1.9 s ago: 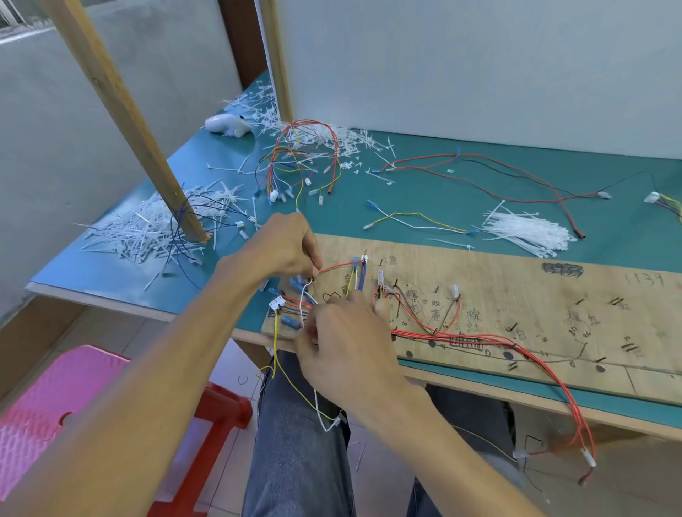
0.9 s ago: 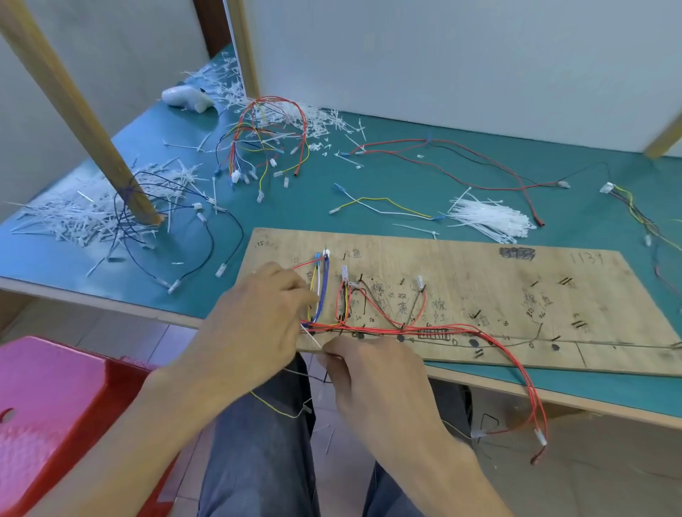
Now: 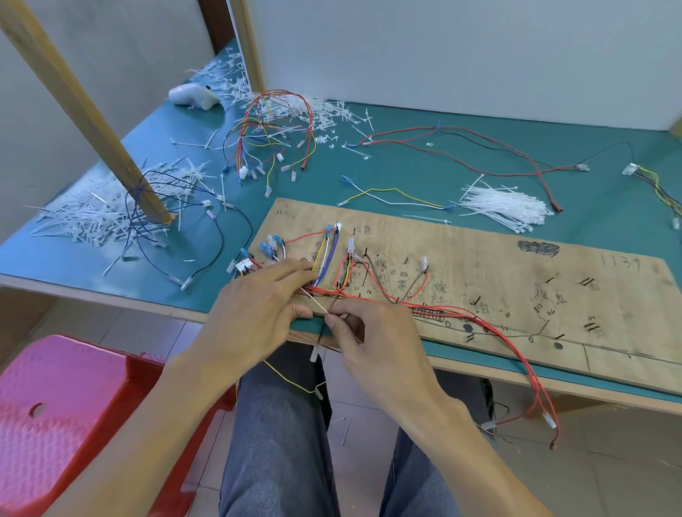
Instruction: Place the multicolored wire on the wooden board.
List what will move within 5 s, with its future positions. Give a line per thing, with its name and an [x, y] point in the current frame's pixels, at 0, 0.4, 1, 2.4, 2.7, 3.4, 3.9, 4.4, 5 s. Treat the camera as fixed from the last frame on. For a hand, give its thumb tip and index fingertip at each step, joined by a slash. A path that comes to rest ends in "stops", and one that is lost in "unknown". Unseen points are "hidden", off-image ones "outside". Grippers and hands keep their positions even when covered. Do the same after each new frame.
multicolored wire harness: [352, 295] [353, 298] [361, 300] [377, 300] [362, 297] [393, 305] [398, 307] [399, 307] [388, 305]
left hand: [307, 314]/[311, 276] [303, 307]/[312, 275] [274, 328]/[312, 274] [422, 358]/[445, 309] [421, 333]/[436, 297] [385, 297]/[392, 290] [395, 301]/[387, 300] [394, 308]/[393, 303] [442, 349]/[458, 319]
right hand: [330, 314]/[325, 319] [377, 323]/[373, 326] [440, 312]/[449, 322] [484, 318]/[478, 307] [479, 322]/[469, 316] [484, 324]/[468, 312] [488, 318]/[468, 310] [485, 316]/[491, 306] [482, 308]/[491, 298]

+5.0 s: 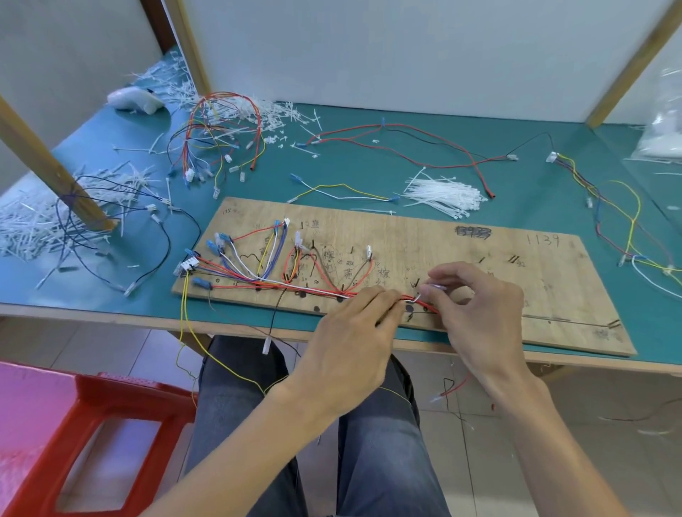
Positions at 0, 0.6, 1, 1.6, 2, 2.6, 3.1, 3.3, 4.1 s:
multicolored wire harness: [336, 293] [333, 294] [325, 291] [322, 291] [323, 291] [324, 290] [324, 291] [323, 292] [343, 293]
left hand: [387, 329]/[401, 300] [397, 325]/[408, 301] [396, 309]/[403, 310] [417, 287]/[403, 288] [416, 291]/[398, 299] [419, 295]/[400, 300] [411, 287]/[402, 293] [411, 286]/[404, 289] [330, 284]/[328, 262]
right hand: [422, 288]/[428, 277] [412, 277]/[415, 280] [427, 287]/[413, 287] [420, 286]/[408, 286] [422, 296]/[424, 265] [441, 311]/[431, 313] [440, 279]/[432, 267] [426, 282]/[413, 283] [424, 305]/[425, 287]

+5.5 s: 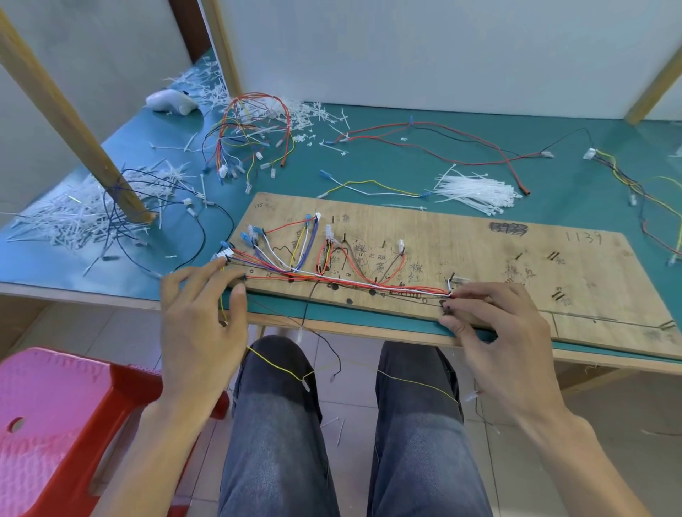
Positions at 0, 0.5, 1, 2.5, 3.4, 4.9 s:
multicolored wire harness: [357, 284] [358, 280] [352, 276] [352, 277] [349, 272] [342, 276]
wooden board: [439, 272] [441, 260] [437, 255] stops
left hand: [235, 286]/[237, 269] [247, 287]/[246, 274] [233, 312]/[228, 312] [226, 313]/[231, 292] [380, 320]/[376, 270] [383, 307]/[379, 258]
right hand: [448, 320]/[447, 310] [458, 299]/[455, 295] [454, 304]/[456, 284] [351, 351]/[348, 364] [435, 291]/[429, 286] [392, 226]/[391, 229]

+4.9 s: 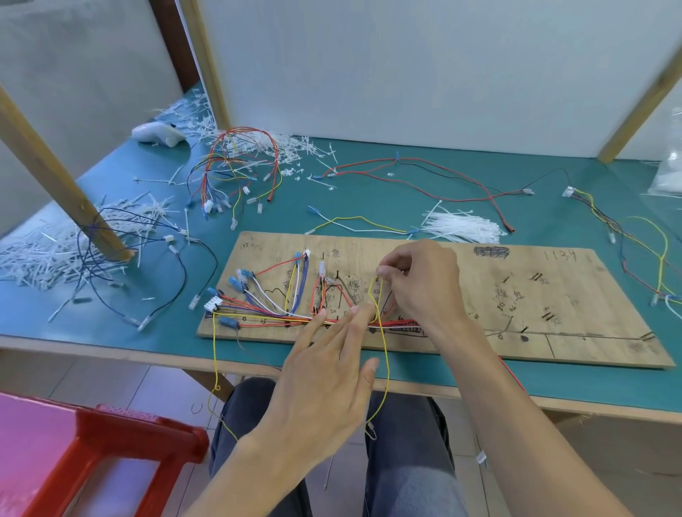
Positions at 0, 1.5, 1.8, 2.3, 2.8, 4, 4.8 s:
multicolored wire harness: [330, 320] [337, 318] [337, 317] [338, 314] [336, 314] [347, 312] [346, 312]
left hand: [373, 356]/[368, 303] [358, 307]/[376, 307] [356, 325]/[369, 329] [370, 334]/[376, 328] [345, 353]/[372, 320] [344, 375]/[379, 309] [338, 373]/[377, 320]
right hand: [381, 266]/[380, 269] [386, 285]/[368, 283] [387, 288]/[366, 293] [381, 281]/[372, 258] [387, 283]/[378, 255] [451, 308]/[461, 321] [475, 401]/[492, 407]

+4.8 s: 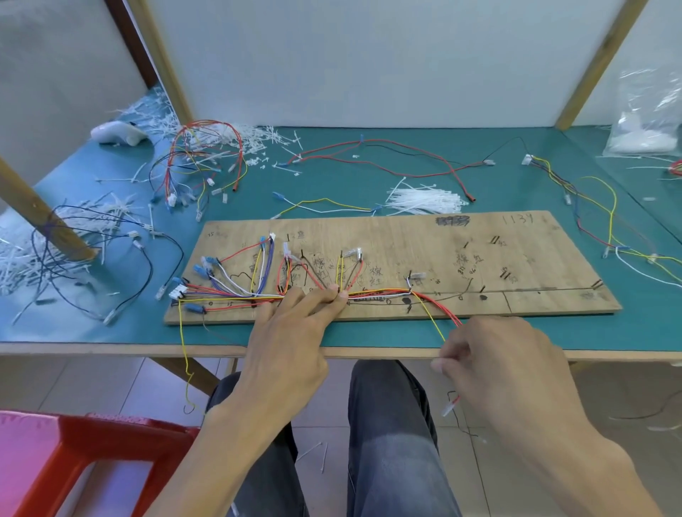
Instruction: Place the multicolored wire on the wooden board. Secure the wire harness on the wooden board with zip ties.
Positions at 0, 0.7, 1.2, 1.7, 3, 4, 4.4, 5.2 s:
multicolored wire harness: [320, 293] [311, 298] [311, 298] [311, 298] [311, 298] [314, 295] [304, 298] [310, 297]
white zip tie: hidden hidden [406, 196] [428, 183] [283, 280] [258, 387] [207, 446] [332, 316]
left hand: [306, 347]/[342, 294] [308, 331]/[345, 292] [303, 341]/[340, 305] [302, 341]/[341, 304] [273, 309]/[282, 322] [198, 369]/[203, 382] [180, 316]/[200, 319] [270, 346]/[255, 304]
right hand: [436, 359]/[451, 362] [418, 207]/[410, 209] [417, 206]/[411, 204] [434, 195]/[422, 189] [289, 249]/[279, 268] [237, 350]/[242, 372] [188, 376]/[188, 413] [318, 278]/[323, 303]

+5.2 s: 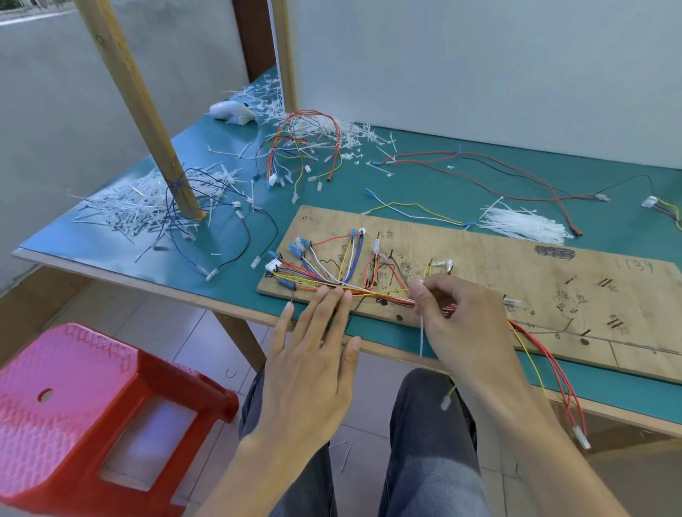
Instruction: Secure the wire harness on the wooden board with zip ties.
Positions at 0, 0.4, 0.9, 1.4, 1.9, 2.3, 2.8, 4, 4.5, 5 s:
white zip tie: [422, 322] [406, 257] [352, 259] [344, 262] [343, 266] [340, 266] [338, 270] [338, 263] [332, 267] [335, 261]
left hand: [352, 336]/[343, 293] [351, 335]/[343, 296] [349, 337]/[343, 299] [353, 336]/[344, 298] [310, 304]/[332, 297] [316, 304]/[328, 292] [321, 289]/[334, 285] [332, 266]/[311, 236] [334, 260]/[314, 235] [337, 259]/[339, 253]
right hand: [415, 282]/[415, 307] [395, 235]/[389, 244] [353, 248]/[352, 247] [342, 256]/[343, 258] [342, 257]/[343, 260] [336, 255]/[336, 258] [336, 257]/[336, 257] [341, 268]/[337, 259] [335, 266]/[330, 263] [326, 267]/[330, 262]

